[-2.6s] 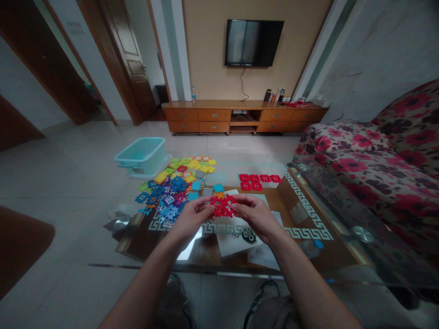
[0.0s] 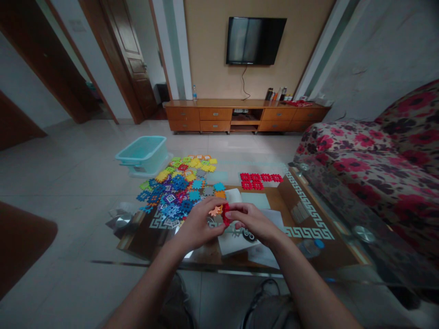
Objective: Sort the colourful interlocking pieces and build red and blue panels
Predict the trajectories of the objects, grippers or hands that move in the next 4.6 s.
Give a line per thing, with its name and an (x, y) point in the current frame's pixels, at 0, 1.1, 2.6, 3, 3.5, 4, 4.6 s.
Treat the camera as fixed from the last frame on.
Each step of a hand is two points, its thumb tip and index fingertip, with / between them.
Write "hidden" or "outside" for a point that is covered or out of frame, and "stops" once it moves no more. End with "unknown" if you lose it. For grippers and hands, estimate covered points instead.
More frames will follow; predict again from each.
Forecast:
red interlocking piece: (226, 215) (224, 214) (219, 203) stops
red interlocking piece: (225, 215) (223, 214) (217, 201) stops
left hand: (225, 223)/(231, 205) (223, 223)/(227, 203) (218, 202)/(217, 195) stops

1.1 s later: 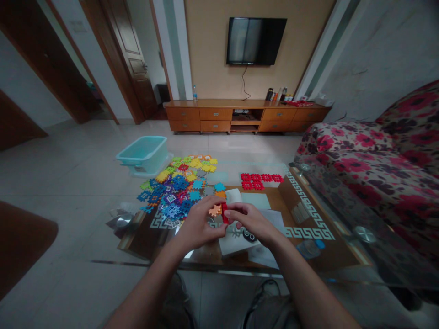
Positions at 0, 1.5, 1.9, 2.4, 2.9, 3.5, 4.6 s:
red interlocking piece: (225, 214) (219, 203) (219, 203) (220, 203) (220, 203) (220, 203) (266, 185)
red interlocking piece: (224, 214) (217, 201) (217, 201) (218, 202) (218, 202) (217, 202) (266, 184)
left hand: (224, 223)/(228, 204) (218, 202)/(218, 195) (219, 203)/(218, 194) (219, 204)/(219, 195) (219, 204)/(219, 196) (219, 204)/(217, 195) (224, 209)/(218, 196)
right hand: (225, 212)/(222, 213) (223, 212)/(222, 208) (224, 214)/(222, 209) (223, 215)/(222, 210) (223, 215)/(222, 210) (223, 216)/(223, 210) (262, 187)/(263, 189)

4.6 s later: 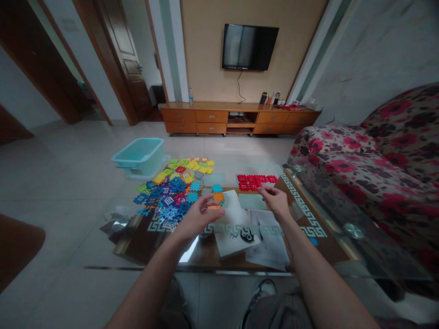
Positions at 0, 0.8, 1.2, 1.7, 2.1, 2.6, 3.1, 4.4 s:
left hand: (224, 210)/(217, 197) (227, 210)/(216, 193) (226, 211)/(215, 194) (228, 213)/(217, 194) (228, 214)/(216, 195) (228, 216)/(215, 195) (229, 217)/(216, 193) (210, 206)/(204, 192)
right hand: (258, 188)/(259, 190) (265, 191)/(271, 192) (264, 191)/(271, 192) (264, 190)/(271, 192) (264, 191)/(272, 192) (264, 190)/(272, 192) (264, 191)/(271, 192) (264, 195)/(268, 193)

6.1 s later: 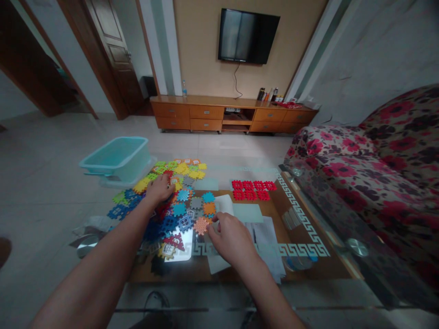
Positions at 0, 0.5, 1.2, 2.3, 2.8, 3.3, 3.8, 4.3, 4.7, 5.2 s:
red interlocking piece: (168, 174) (167, 177) (184, 200) (221, 232) (223, 231) (224, 232) (223, 231) (224, 232) (224, 235) (230, 224)
red interlocking piece: hidden hidden hidden hidden hidden hidden hidden hidden (173, 211) (198, 221)
left hand: (174, 183)/(170, 177) (172, 184)/(172, 183) (180, 198)/(180, 193) (179, 209)/(179, 202) (179, 208)/(176, 203) (179, 210)/(177, 200) (180, 210)/(178, 203) (178, 207)/(180, 200) (171, 212)/(167, 207) (200, 222)/(196, 221)
right hand: (210, 225)/(214, 225) (210, 227)/(213, 227) (209, 225)/(210, 219) (227, 222)/(223, 218) (228, 222)/(224, 219) (228, 222)/(224, 219) (229, 223)/(223, 219) (228, 223)/(223, 220) (227, 224)/(224, 220) (234, 220)/(234, 211)

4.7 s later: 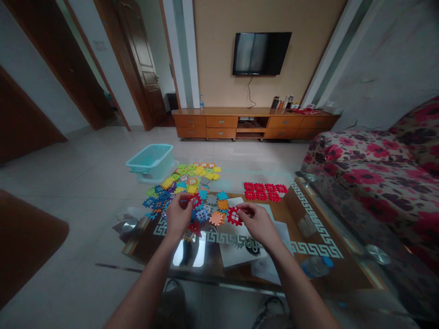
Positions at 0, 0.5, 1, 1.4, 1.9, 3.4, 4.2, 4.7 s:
red interlocking piece: (235, 216) (241, 208) (237, 209) (239, 208) (235, 208) (227, 217) (228, 220) (228, 221)
red interlocking piece: (195, 200) (215, 207) (216, 209) (216, 207) (221, 209) (226, 217) (227, 220) (227, 221)
left hand: (193, 201)/(190, 197) (216, 207)/(213, 207) (213, 215)/(214, 204) (217, 210)/(209, 201) (217, 209)/(213, 208) (231, 224)/(222, 214) (232, 227)/(227, 217) (233, 228)/(227, 218)
right hand: (238, 211)/(236, 209) (244, 208)/(244, 202) (238, 208)/(243, 205) (239, 207)/(244, 204) (238, 207)/(242, 204) (234, 230)/(226, 205) (233, 231)/(223, 209) (233, 232)/(223, 210)

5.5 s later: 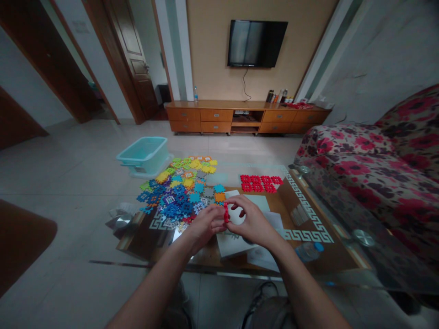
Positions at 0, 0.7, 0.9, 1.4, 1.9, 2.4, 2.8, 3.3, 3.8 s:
red interlocking piece: (226, 214) (225, 217) (224, 220) (224, 221) (223, 221) (216, 207) stops
red interlocking piece: (225, 214) (223, 217) (223, 220) (222, 221) (222, 221) (214, 206) stops
left hand: (226, 211)/(224, 209) (225, 209)/(225, 214) (225, 208)/(225, 214) (225, 209)/(226, 215) (225, 210)/(226, 216) (212, 198)/(214, 202) stops
right hand: (231, 223)/(224, 204) (229, 225)/(222, 206) (228, 227)/(220, 207) (228, 228)/(220, 211) (226, 230)/(221, 210) (220, 214)/(221, 212) (216, 214)/(216, 216) stops

